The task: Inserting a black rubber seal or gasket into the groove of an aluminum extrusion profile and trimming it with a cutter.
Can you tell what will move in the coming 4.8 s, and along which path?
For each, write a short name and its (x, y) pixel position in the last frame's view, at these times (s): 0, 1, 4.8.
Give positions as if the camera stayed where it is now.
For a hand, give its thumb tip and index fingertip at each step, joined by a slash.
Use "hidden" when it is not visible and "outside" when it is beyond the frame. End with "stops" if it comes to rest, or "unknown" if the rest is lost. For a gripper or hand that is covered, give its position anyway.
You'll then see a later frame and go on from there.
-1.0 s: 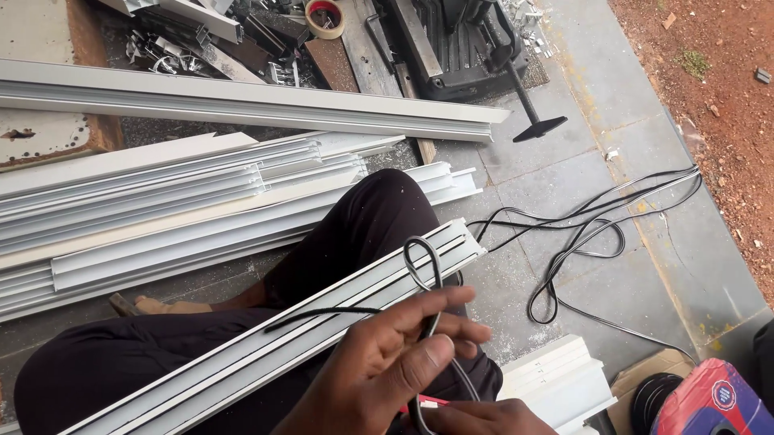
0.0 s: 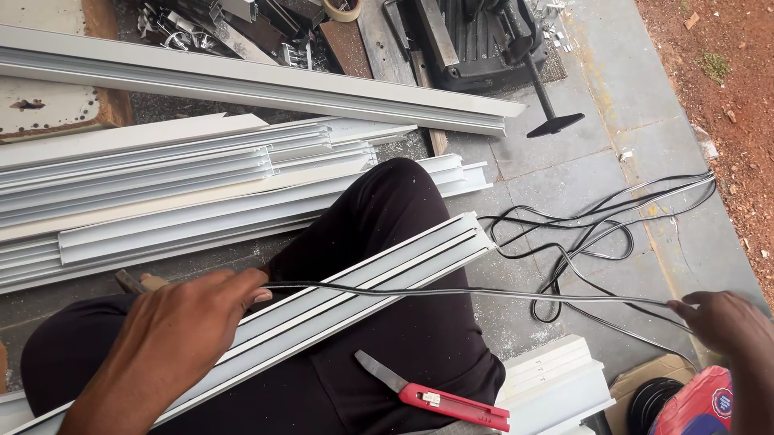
white aluminum profile with black-lined grooves: (276, 335) (239, 349) hidden
long black rubber gasket: (484, 291) (558, 248) hidden
left hand: (252, 301)/(261, 298) (434, 253)/(429, 262) outside
right hand: (657, 304)/(684, 298) (530, 222)/(525, 212) (400, 148)/(405, 142)

